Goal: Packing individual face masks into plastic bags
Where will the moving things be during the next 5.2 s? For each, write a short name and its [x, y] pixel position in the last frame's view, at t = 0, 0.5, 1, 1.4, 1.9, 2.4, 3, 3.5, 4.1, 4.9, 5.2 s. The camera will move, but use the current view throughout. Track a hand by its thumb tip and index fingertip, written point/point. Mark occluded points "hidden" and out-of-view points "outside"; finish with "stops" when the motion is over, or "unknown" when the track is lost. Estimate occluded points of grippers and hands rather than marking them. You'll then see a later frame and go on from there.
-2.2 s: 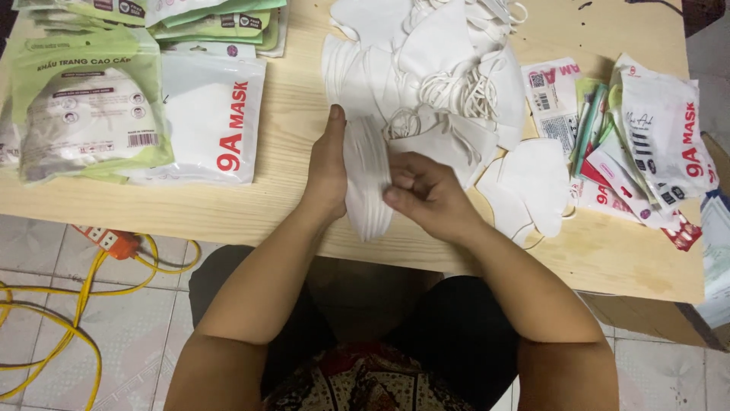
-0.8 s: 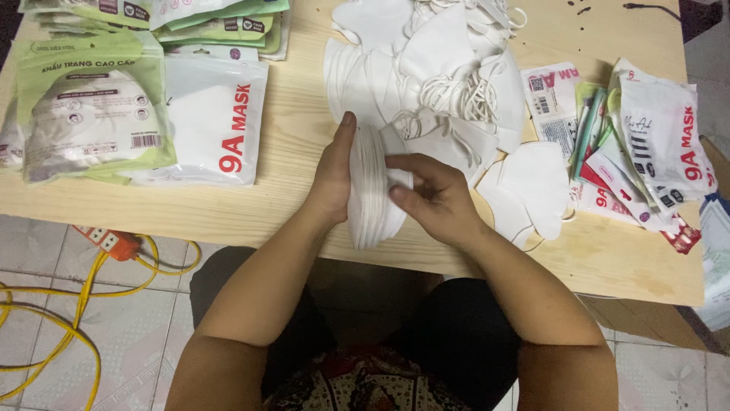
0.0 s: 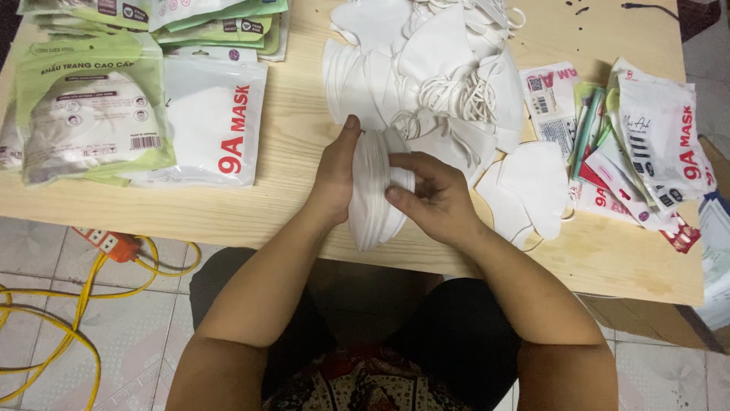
thick stack of white masks: [376, 188] [377, 189] [377, 189] [377, 189] [378, 188] [379, 189] [379, 190] [379, 192] [385, 179] [388, 182] [357, 166]
left hand: [354, 119]/[373, 129] [357, 113]/[377, 124] [355, 118]/[371, 128] [356, 120]/[369, 128] [356, 117]/[374, 124] [357, 119]/[373, 126] [360, 118]/[379, 129] [365, 118]/[382, 128] [380, 133]/[357, 116] [367, 207]/[369, 179] [356, 205]/[354, 182]
right hand: [389, 188]/[384, 160] [404, 173]/[402, 130] [391, 189]/[387, 157] [398, 179]/[387, 153] [400, 177]/[401, 134] [391, 186]/[392, 149] [384, 190]/[384, 158] [391, 182]/[385, 148] [395, 173]/[408, 128] [417, 203]/[412, 174] [462, 180]/[465, 140]

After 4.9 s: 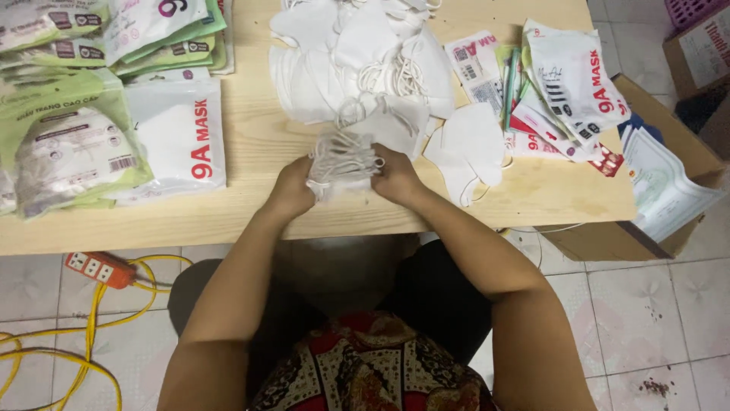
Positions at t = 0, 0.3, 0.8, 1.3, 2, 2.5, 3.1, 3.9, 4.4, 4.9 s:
thick stack of white masks: [343, 163] [314, 154] [183, 123] [118, 113] [326, 131] [380, 127] [377, 138] [342, 170] [342, 168] [336, 145]
clear 9A MASK bag: [573, 80] [573, 80] [571, 81] [368, 76] [291, 148] [301, 149] [311, 126] [280, 154] [288, 143] [299, 133]
left hand: [329, 187]/[326, 164] [318, 188]/[314, 169] [219, 150]/[218, 139] [175, 126]/[178, 123] [330, 165]/[326, 162] [282, 174]/[238, 148] [304, 187]/[302, 161] [327, 170]/[320, 168] [322, 180]/[318, 173] [342, 171]/[339, 153]
right hand: [373, 177]/[363, 152] [402, 148]/[398, 113] [539, 96]/[539, 90] [383, 136]/[373, 134] [352, 177]/[348, 160] [382, 130]/[386, 104] [390, 129]/[391, 113] [348, 169]/[341, 145] [348, 166]/[342, 151] [345, 154]/[341, 135]

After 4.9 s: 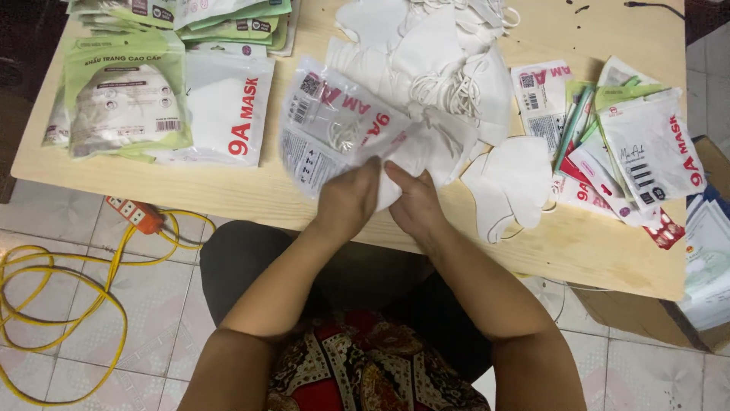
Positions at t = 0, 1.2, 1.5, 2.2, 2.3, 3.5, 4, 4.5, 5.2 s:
clear 9A MASK bag: [342, 135] [372, 234] [361, 194] [288, 144] [277, 132] [214, 97] stops
white folded face mask: hidden hidden hidden hidden hidden [416, 158] [421, 157] [404, 136] [389, 163]
left hand: [377, 178]/[378, 160] [383, 207]/[375, 198] [321, 168]/[329, 170] [168, 124]/[132, 98] [175, 126]/[128, 93] [267, 136]/[246, 91] [377, 141]/[380, 132] [387, 154]/[387, 145] [364, 149]/[364, 140]
right hand: [383, 162]/[384, 142] [406, 185]/[403, 187] [439, 136]/[436, 131] [303, 145]/[317, 129] [293, 129]/[310, 115] [336, 170]/[337, 157] [443, 161]/[471, 138] [427, 147]/[437, 140] [426, 160]/[431, 157]

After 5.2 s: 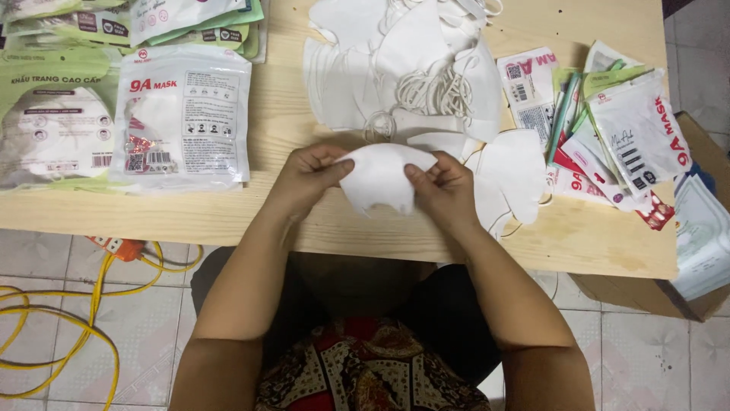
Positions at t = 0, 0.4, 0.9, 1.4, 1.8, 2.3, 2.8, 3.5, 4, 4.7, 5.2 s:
white folded face mask: [380, 177] [347, 159] [345, 160] [357, 179] [369, 194] [369, 196] [335, 149] [321, 143] [320, 139] [349, 166] [367, 191]
white folded face mask: [433, 143] [421, 164] [454, 183] [400, 199] [386, 201] [387, 203] hidden hidden hidden hidden hidden
white folded face mask: hidden hidden [403, 150] [403, 150] [403, 150] [403, 150] [403, 150] [403, 150] [398, 163] [410, 161] [369, 193]
left hand: [353, 166]/[352, 156] [322, 136]/[325, 132] [321, 136]/[328, 127] [351, 159]/[363, 152] [363, 176]/[378, 169] [368, 176]/[382, 161] [306, 134]/[316, 118] [291, 128]/[298, 112] [286, 131]/[289, 112] [330, 143]/[340, 133] [353, 167]/[369, 160]
right hand: [417, 170]/[422, 166] [438, 154]/[441, 133] [457, 169]/[472, 139] [414, 190]/[411, 178] [397, 185]/[394, 172] [389, 180]/[390, 167] [438, 158]/[455, 137] [433, 177]/[414, 146] [440, 163]/[438, 143] [472, 147]/[470, 142] [403, 170]/[401, 163]

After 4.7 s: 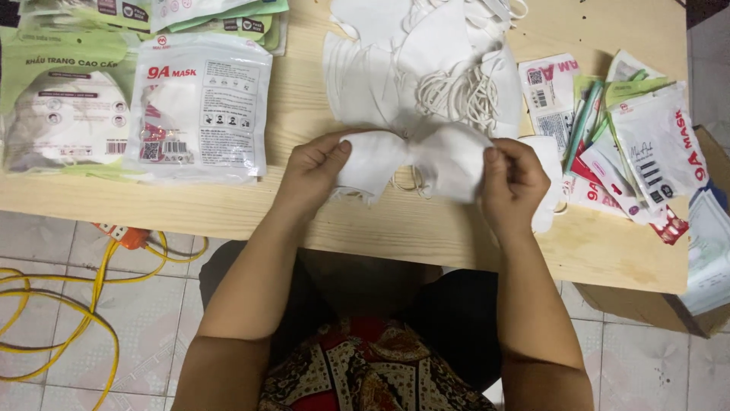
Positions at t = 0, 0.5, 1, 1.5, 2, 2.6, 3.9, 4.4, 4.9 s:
white folded face mask: [367, 163] [383, 190] [366, 167] [359, 167] [370, 175] [387, 196] [391, 197] [391, 181] [376, 164]
white folded face mask: [451, 163] [406, 194] hidden hidden hidden hidden hidden hidden hidden
white folded face mask: hidden [441, 147] [441, 147] [432, 161] [454, 166] [399, 200] [408, 200] hidden hidden
left hand: [349, 139]/[359, 129] [372, 164]/[388, 158] [340, 146]/[353, 139] [334, 139]/[348, 135] [355, 147]/[368, 140] [372, 164]/[388, 155] [374, 162]/[385, 153] [368, 165]/[374, 147] [347, 143]/[349, 126]
right hand: [492, 150]/[490, 144] [420, 170]/[418, 163] [450, 152]/[462, 130] [449, 156]/[463, 130] [484, 155]/[488, 148] [400, 176]/[402, 180] [410, 180]/[410, 172] [473, 133]/[478, 130] [485, 114]/[528, 92]

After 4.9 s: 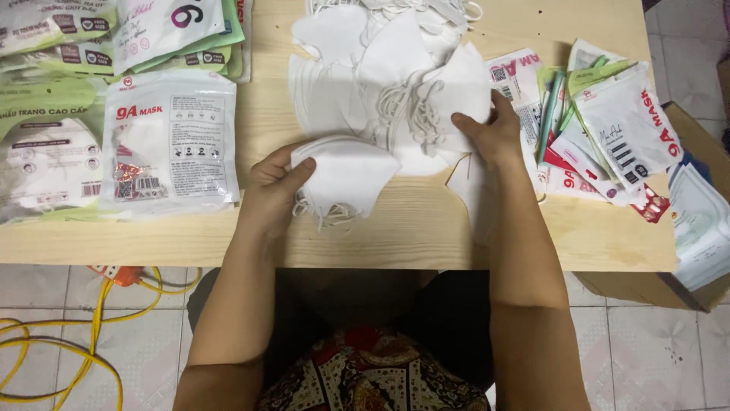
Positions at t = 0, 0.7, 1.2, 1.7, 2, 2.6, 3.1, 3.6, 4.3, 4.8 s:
white folded face mask: [344, 176] [331, 163] [299, 136] [289, 136] [289, 137] [351, 190] [307, 140] [312, 153] [357, 197] [305, 149]
small bunch of white masks: [459, 97] [496, 109] [380, 139] [365, 156] [369, 159] [357, 195] hidden hidden hidden hidden
white folded face mask: hidden hidden hidden hidden hidden [352, 229] [352, 229] [352, 229] [327, 206] hidden
left hand: [313, 159]/[313, 142] [301, 152]/[301, 132] [263, 144]/[255, 122] [257, 142]/[247, 121] [266, 144]/[256, 124] [330, 160]/[341, 144] [273, 139]/[269, 116] [286, 145]/[280, 119] [338, 174]/[348, 156] [284, 152]/[280, 129]
right hand: [452, 115]/[491, 89] [504, 133]/[526, 75] [419, 142]/[415, 133] [365, 151]/[347, 132] [395, 142]/[391, 135] [364, 158]/[370, 152] [366, 193]/[369, 161] [367, 216]/[361, 203] [364, 188]/[367, 186] [376, 153]/[372, 115]

